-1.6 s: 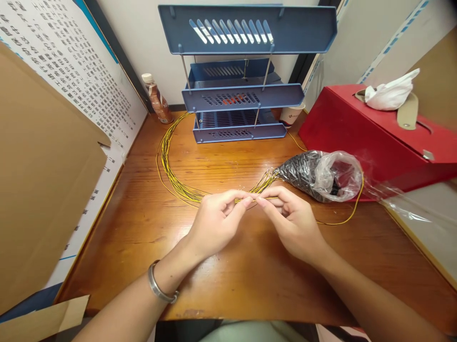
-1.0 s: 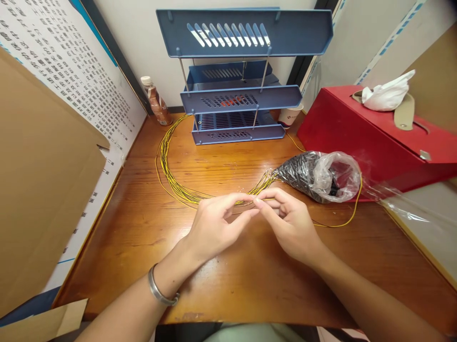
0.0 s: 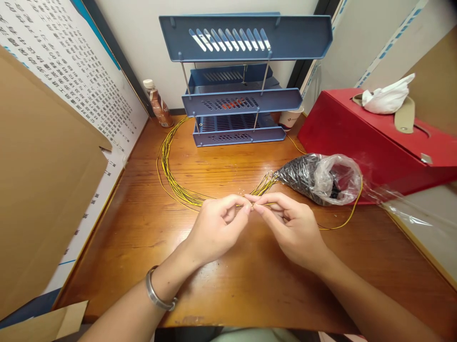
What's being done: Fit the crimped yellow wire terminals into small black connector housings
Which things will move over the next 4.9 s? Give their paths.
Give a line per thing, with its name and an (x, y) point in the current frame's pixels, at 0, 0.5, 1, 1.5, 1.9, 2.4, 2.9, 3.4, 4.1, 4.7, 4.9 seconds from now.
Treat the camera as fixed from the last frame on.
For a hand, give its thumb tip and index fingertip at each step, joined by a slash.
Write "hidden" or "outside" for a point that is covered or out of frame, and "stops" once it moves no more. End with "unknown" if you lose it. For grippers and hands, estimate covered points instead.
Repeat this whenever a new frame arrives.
left hand: (250, 208)/(254, 212) (248, 209)/(253, 213) (260, 221)/(257, 202) (247, 208)/(256, 206) (246, 208)/(255, 205) (250, 207)/(257, 207) (246, 201)/(246, 215) (247, 209)/(254, 202) (248, 208)/(253, 207) (250, 206)/(260, 212) (250, 206)/(260, 218)

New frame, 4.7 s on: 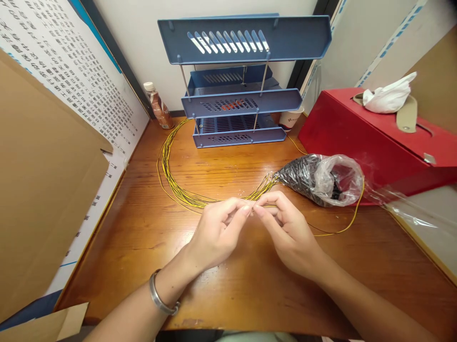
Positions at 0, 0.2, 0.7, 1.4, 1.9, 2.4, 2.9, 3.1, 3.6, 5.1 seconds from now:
left hand: (249, 208)/(259, 214) (250, 208)/(259, 220) (245, 204)/(243, 231) (247, 210)/(252, 205) (245, 211)/(251, 210) (248, 210)/(255, 216) (247, 211)/(248, 224) (246, 208)/(241, 228) (246, 212)/(253, 204) (240, 203)/(245, 201)

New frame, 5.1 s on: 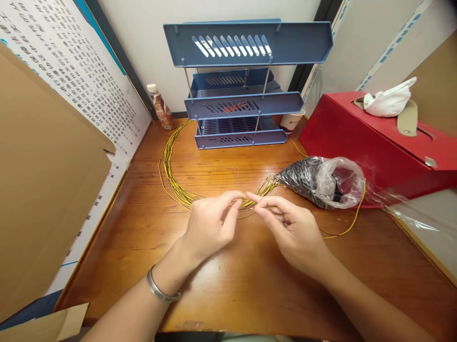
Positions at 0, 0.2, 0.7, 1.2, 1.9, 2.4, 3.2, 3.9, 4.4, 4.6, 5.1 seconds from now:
small black connector housing: hidden hidden hidden hidden hidden hidden hidden (231, 201) (235, 200) (237, 200) (241, 200)
left hand: (242, 203)/(247, 202) (248, 212)/(254, 201) (247, 211)/(251, 210) (250, 211)/(252, 219) (243, 206)/(246, 203) (246, 212)/(249, 208) (252, 205)/(252, 214) (247, 200)/(243, 195) (246, 196)/(254, 199) (250, 200)/(253, 195) (251, 204)/(248, 200)
right hand: (258, 210)/(253, 213) (256, 209)/(251, 213) (255, 209)/(250, 213) (259, 212)/(253, 214) (259, 209)/(255, 212) (257, 209)/(251, 212) (261, 210)/(253, 211) (263, 205)/(258, 203) (263, 204)/(256, 203) (262, 205)/(256, 206) (257, 205)/(253, 209)

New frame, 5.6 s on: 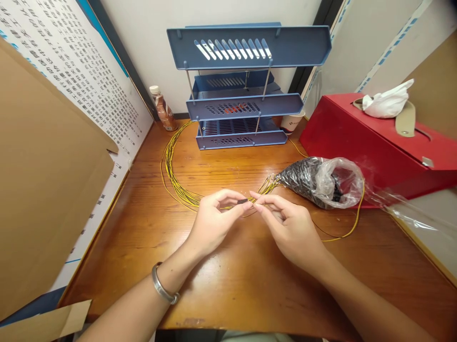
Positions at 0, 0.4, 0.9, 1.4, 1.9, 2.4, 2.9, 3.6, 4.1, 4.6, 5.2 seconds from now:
left hand: (253, 206)/(248, 203) (251, 206)/(244, 205) (250, 204)/(241, 206) (252, 208)/(246, 211) (252, 208)/(246, 211) (251, 208)/(249, 211) (252, 209)/(247, 203) (250, 208)/(253, 205) (253, 205)/(240, 204) (247, 201)/(246, 188) (246, 201)/(253, 195)

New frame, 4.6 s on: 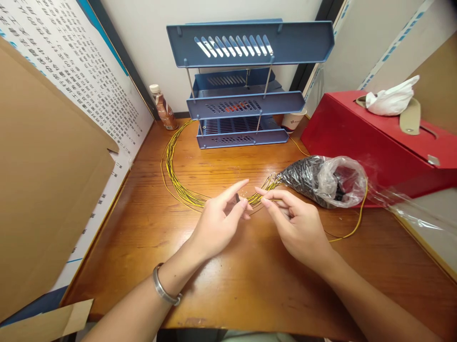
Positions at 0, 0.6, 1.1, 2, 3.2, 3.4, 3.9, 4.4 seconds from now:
left hand: (248, 200)/(248, 187) (247, 200)/(254, 194) (249, 199)/(250, 199) (249, 201)/(253, 191) (255, 208)/(260, 207) (253, 206)/(255, 213) (249, 202)/(249, 213) (248, 201)/(248, 213)

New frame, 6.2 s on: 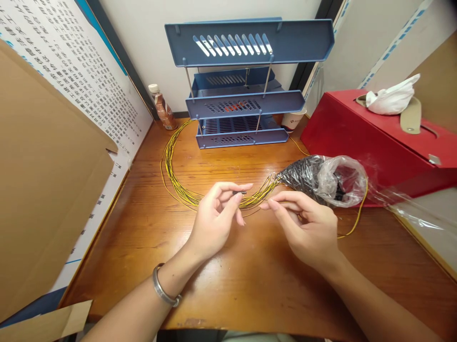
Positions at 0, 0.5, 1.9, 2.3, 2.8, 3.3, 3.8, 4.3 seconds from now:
small black connector housing: (239, 193) hidden (243, 191) (246, 195) stops
left hand: (243, 193)/(242, 193) (241, 195)/(252, 186) (248, 195)/(244, 195) (249, 194)/(249, 194) stops

